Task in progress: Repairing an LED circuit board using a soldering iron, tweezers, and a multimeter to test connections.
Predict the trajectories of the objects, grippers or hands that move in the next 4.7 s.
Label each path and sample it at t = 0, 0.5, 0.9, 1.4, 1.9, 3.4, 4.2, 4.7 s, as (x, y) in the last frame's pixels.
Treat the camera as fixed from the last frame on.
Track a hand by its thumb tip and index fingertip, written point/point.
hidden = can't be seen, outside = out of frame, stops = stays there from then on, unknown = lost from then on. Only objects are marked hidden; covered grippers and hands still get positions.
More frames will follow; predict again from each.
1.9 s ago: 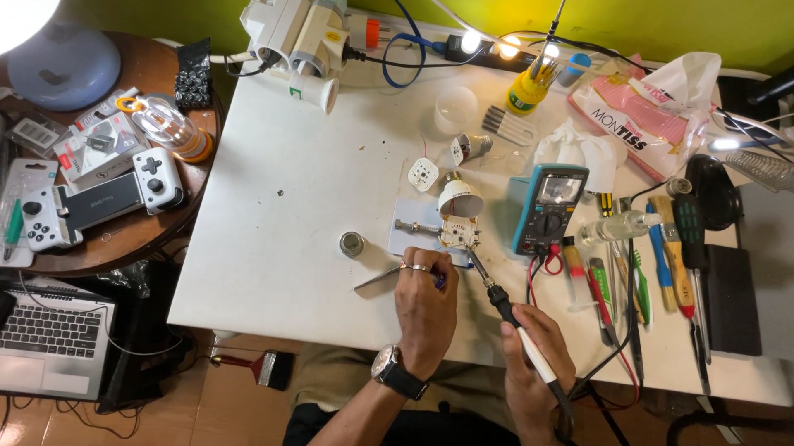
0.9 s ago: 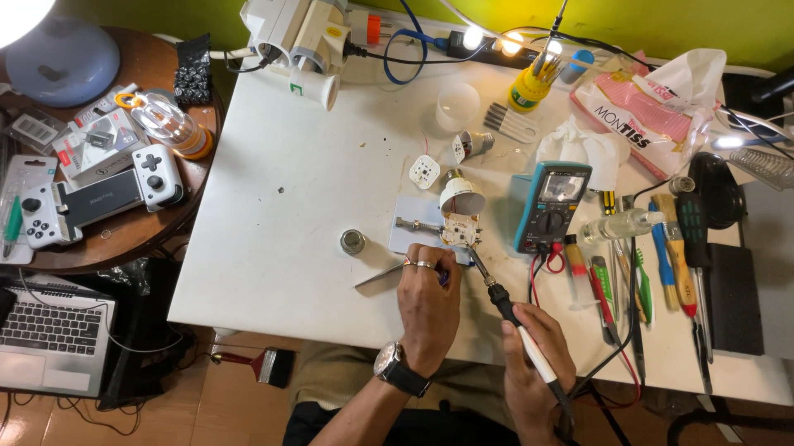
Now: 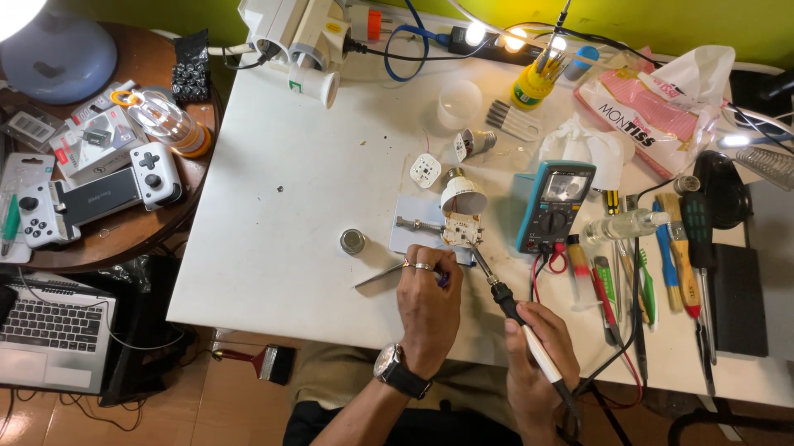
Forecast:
left hand: (447, 257)/(447, 265) (448, 253)/(449, 265) (450, 256)/(452, 262) (447, 258)/(444, 271) (444, 258)/(440, 275) stops

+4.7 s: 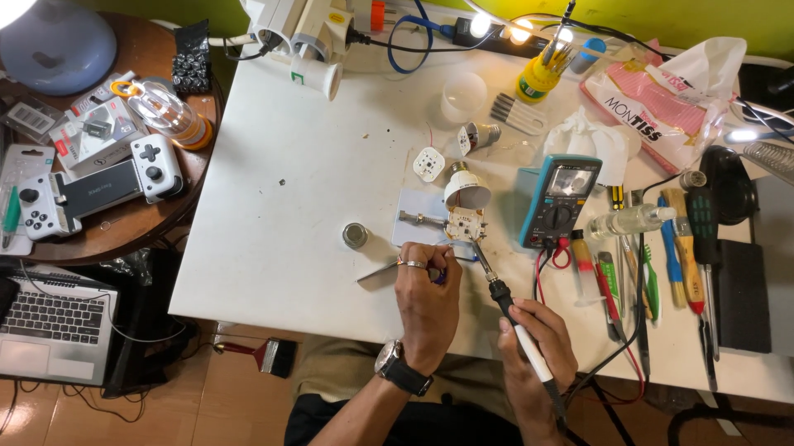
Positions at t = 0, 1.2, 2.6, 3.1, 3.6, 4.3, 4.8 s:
black and white soldering iron: (515, 322) (789, 388) (733, 375) (716, 383) (661, 360) (672, 354) (642, 342)
purple solder wire spool: (437, 275) (448, 296) stops
yellow flux syringe: (584, 268) (584, 268) (565, 311) (563, 315) (536, 293) (509, 283) (518, 297)
small black syringe cap: (577, 234) (577, 234) (523, 282) (440, 250) (553, 343) (530, 317) (537, 331)
left hand: (446, 253)/(439, 271) (518, 296)/(542, 282) (539, 303)/(543, 279) (436, 248)/(456, 263) (558, 369)/(566, 354) (541, 335)/(538, 324) (548, 348)/(548, 334)
right hand: (507, 319)/(512, 310) outside (633, 365)/(690, 387) (604, 375)/(671, 399) (574, 364)/(639, 373) (593, 416)/(640, 354) (566, 413)/(617, 343)

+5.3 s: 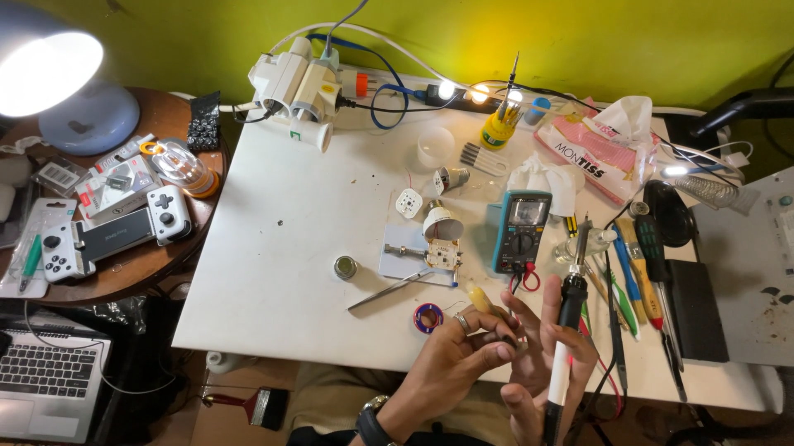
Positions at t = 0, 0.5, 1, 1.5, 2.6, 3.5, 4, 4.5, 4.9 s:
black and white soldering iron: (567, 325) (555, 319) (514, 308) (514, 320) (534, 331) (517, 312) (527, 265) (498, 254) (479, 252)
yellow flux syringe: (491, 316) (488, 313) (459, 306) (466, 306) (484, 306) (454, 277) (476, 267) (461, 263) (445, 261)
small black syringe cap: (506, 341) (502, 337) (465, 308) (472, 308) (486, 308) (453, 269) hidden hidden hidden
left hand: (510, 349)/(507, 338) (507, 344)/(505, 334) (511, 347)/(512, 347) (494, 328)/(500, 338) (469, 302)/(484, 328) (440, 264)/(467, 262) (383, 258)/(393, 268) (304, 241)/(312, 241) (300, 241)/(310, 245)
right hand: (507, 391)/(548, 330) (500, 378)/(537, 324) (511, 357)/(495, 323) (501, 375)/(486, 332) (531, 383)/(505, 345) (460, 325)/(492, 306) (498, 279)/(504, 268) (481, 272)/(481, 260) (466, 272)/(458, 261)

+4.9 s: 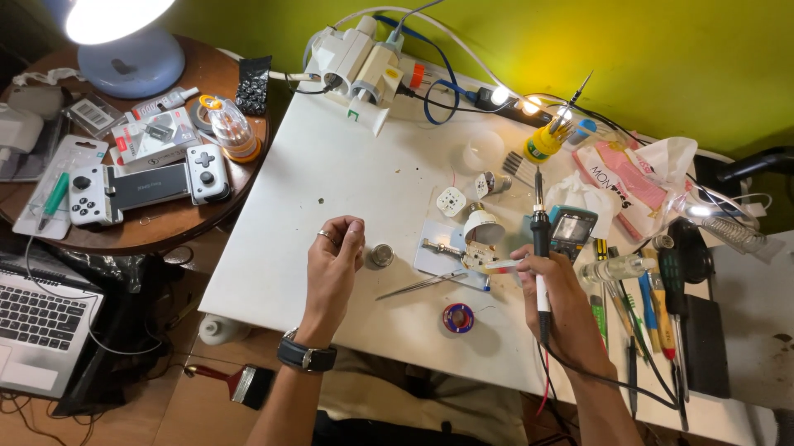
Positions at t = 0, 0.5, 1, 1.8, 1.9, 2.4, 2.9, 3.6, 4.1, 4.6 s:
black and white soldering iron: (542, 261) (545, 260) (545, 261) (682, 325) (689, 338) (713, 376) (755, 395) outside (779, 424) (548, 348)
yellow flux syringe: (505, 265) (507, 264) (508, 265) (595, 288) (598, 303) (593, 338) (629, 356) (645, 330) stops
small black syringe cap: hidden hidden (362, 228) (430, 260) (468, 276) (541, 302) (584, 315) (624, 308) (647, 305) (647, 305)
left hand: (357, 224)/(362, 229) (357, 224)/(362, 229) (359, 228)/(361, 217) (435, 272)/(433, 249) (477, 288)/(475, 264) (574, 316)/(572, 300) (635, 325)/(628, 309) (687, 339)/(685, 325) (630, 350)/(625, 349) (450, 267)/(453, 248)
right hand: (526, 279)/(519, 267) (530, 277)/(519, 269) (527, 276)/(519, 266) (614, 318)/(663, 322) (619, 336)/(675, 343) (640, 370)/(692, 381) (683, 387)/(719, 398) outside outside/(788, 400) (542, 345)/(546, 328)

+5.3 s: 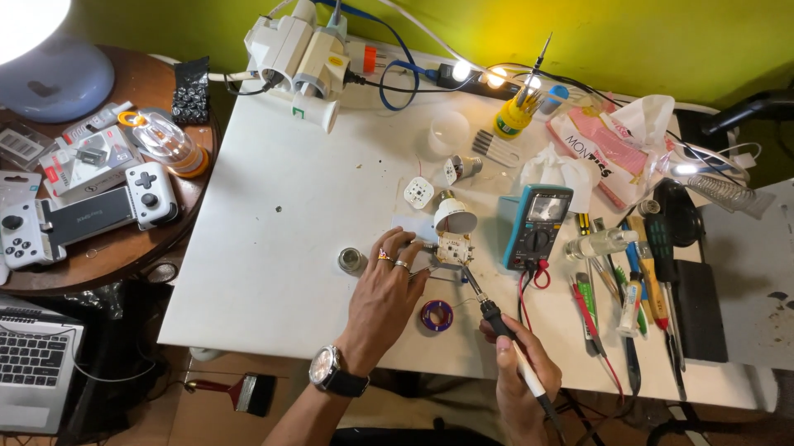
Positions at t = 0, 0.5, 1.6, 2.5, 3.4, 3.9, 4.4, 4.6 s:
left hand: (426, 271)/(421, 242) (425, 271)/(414, 236) (425, 272)/(415, 259) stops

